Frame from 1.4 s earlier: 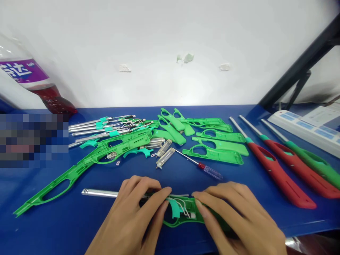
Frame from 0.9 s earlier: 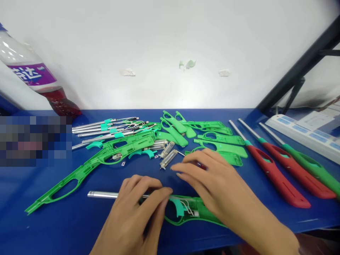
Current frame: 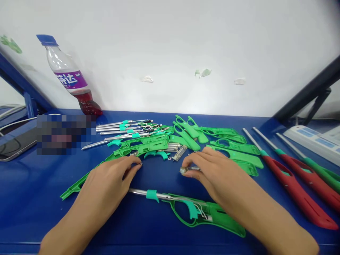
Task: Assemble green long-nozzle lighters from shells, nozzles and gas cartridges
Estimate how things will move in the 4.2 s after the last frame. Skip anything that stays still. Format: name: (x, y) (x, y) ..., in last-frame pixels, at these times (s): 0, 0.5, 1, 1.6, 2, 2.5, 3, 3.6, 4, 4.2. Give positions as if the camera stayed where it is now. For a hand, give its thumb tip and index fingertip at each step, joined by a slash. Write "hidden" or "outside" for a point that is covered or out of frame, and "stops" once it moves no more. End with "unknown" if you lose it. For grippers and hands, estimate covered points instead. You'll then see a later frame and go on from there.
green lighter body with metal nozzle: (180, 203) (180, 203) (180, 203) (180, 203) (180, 203) (180, 203) (187, 205) (182, 204) (181, 202) (188, 207)
clear gas cartridge: (190, 169) (184, 168) (181, 176) (176, 178) (174, 180) (174, 188) (211, 170) (215, 186) (210, 192) (208, 189)
small metal valve lever: (144, 165) (151, 169) (161, 174) (166, 177) (166, 183) (169, 192) (202, 172) (203, 186) (199, 192) (197, 189)
left hand: (139, 164)/(140, 165) (142, 165)/(141, 165) (156, 175)/(162, 174) (160, 179)/(170, 176) (156, 180)/(161, 195) (157, 190)/(137, 218) (176, 201)/(190, 192) (166, 200)/(184, 189) (166, 199)/(181, 193) (178, 209)/(195, 197)
right hand: (189, 170)/(185, 172) (180, 169)/(177, 170) (175, 179)/(173, 178) (173, 180)/(169, 179) (173, 183)/(168, 183) (181, 182)/(169, 194) (222, 179)/(202, 173) (207, 203)/(201, 183) (203, 197)/(204, 205) (199, 192)/(204, 203)

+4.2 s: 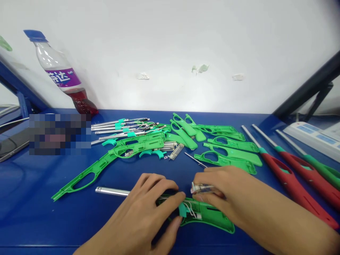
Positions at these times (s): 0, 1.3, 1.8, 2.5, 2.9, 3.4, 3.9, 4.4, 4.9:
clear gas cartridge: (204, 188) (196, 188) (207, 190) (201, 198) (201, 197) (203, 197) (199, 198) (198, 201) (198, 201)
small metal valve lever: (193, 188) (185, 188) (194, 190) (188, 197) (189, 195) (190, 195) (187, 197) (185, 199) (184, 199)
left hand: (172, 209)/(190, 197) (167, 200)/(178, 199) (163, 197)/(180, 194) (169, 198)/(180, 200) (167, 197)/(179, 199) (168, 197)/(180, 197) (168, 198)/(181, 198) (167, 200)/(181, 202) (167, 201)/(182, 201)
right hand: (195, 191)/(199, 202) (189, 192)/(196, 204) (191, 207)/(195, 206) (192, 211)/(186, 212) (190, 211)/(184, 208) (192, 215)/(191, 216) (187, 208)/(188, 214) (189, 216)/(185, 224) (190, 216)/(185, 231)

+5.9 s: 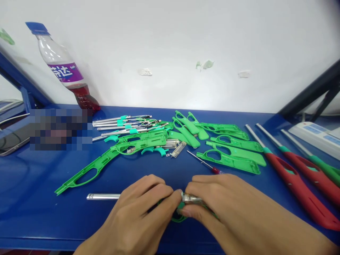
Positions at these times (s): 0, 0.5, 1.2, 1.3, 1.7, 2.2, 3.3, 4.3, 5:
clear gas cartridge: (194, 198) (203, 193) (196, 196) (196, 195) (197, 196) (206, 200) (204, 197) (208, 195) (195, 195)
left hand: (169, 199)/(185, 201) (170, 192)/(182, 193) (168, 195)/(181, 200) (168, 194)/(181, 199) (168, 196)/(181, 200) (172, 198)/(185, 203) (172, 199)/(184, 204) (172, 194)/(184, 200) (169, 194)/(180, 201)
right hand: (193, 215)/(186, 225) (201, 198)/(193, 200) (197, 201)/(186, 194) (197, 201)/(186, 194) (196, 202)/(185, 196) (199, 207)/(190, 201) (198, 205)/(186, 202) (199, 192)/(194, 210) (197, 193)/(195, 213)

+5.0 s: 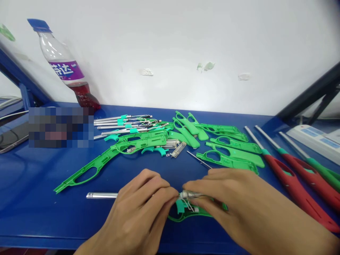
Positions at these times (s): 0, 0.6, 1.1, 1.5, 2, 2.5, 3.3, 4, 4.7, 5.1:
clear gas cartridge: (194, 195) (204, 190) (205, 195) (208, 193) (207, 195) (207, 199) (205, 201) (204, 201) (212, 201) (212, 201)
small metal valve lever: (182, 195) (186, 188) (186, 190) (188, 190) (192, 193) hidden hidden hidden hidden hidden
left hand: (169, 193)/(181, 200) (170, 194)/(186, 193) (168, 195)/(184, 194) (168, 195)/(186, 193) (184, 206)/(188, 193) (183, 206)/(186, 199) (182, 206)/(185, 202) (178, 206)/(188, 209) (181, 206)/(191, 206) (179, 206)/(196, 191)
right hand: (197, 193)/(195, 212) (199, 192)/(191, 199) (197, 200)/(186, 195) (199, 198)/(192, 193) (200, 196)/(194, 193) (207, 203)/(194, 191) (211, 206)/(191, 193) (211, 208)/(191, 192) (253, 175)/(246, 163) (242, 176)/(240, 159)

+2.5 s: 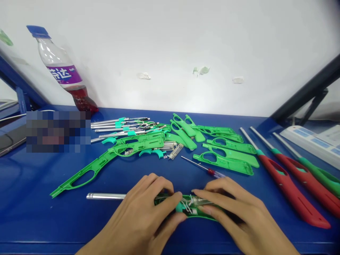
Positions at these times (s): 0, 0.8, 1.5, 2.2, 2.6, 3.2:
left hand: (179, 209)/(182, 202) (178, 209)/(182, 205) (175, 209)/(185, 212) (177, 209)/(187, 209) (175, 209)/(191, 194) (158, 202)/(187, 183)
right hand: (202, 205)/(190, 194) (207, 208)/(187, 195) (207, 210)/(187, 195) (246, 177)/(239, 164) (237, 177)/(234, 161) (242, 180)/(234, 172)

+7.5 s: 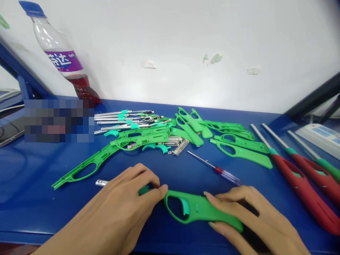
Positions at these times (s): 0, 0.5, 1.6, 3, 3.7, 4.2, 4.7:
green lighter body with metal nozzle: (171, 197) (173, 190) (182, 197) (182, 201) (183, 202) (185, 203) (186, 203)
green lighter cover shell: (201, 208) (203, 199) (207, 200) (209, 207) (210, 204) stops
left hand: (149, 194)/(169, 195) (155, 191)/(173, 188) (157, 195)/(184, 186) (160, 197)/(189, 188) (161, 199)/(190, 185) (174, 198)/(186, 202) (168, 201)/(184, 203)
right hand: (219, 222)/(208, 197) (219, 212)/(212, 190) (220, 212)/(212, 191) (216, 218)/(220, 199) (221, 214)/(220, 201) stops

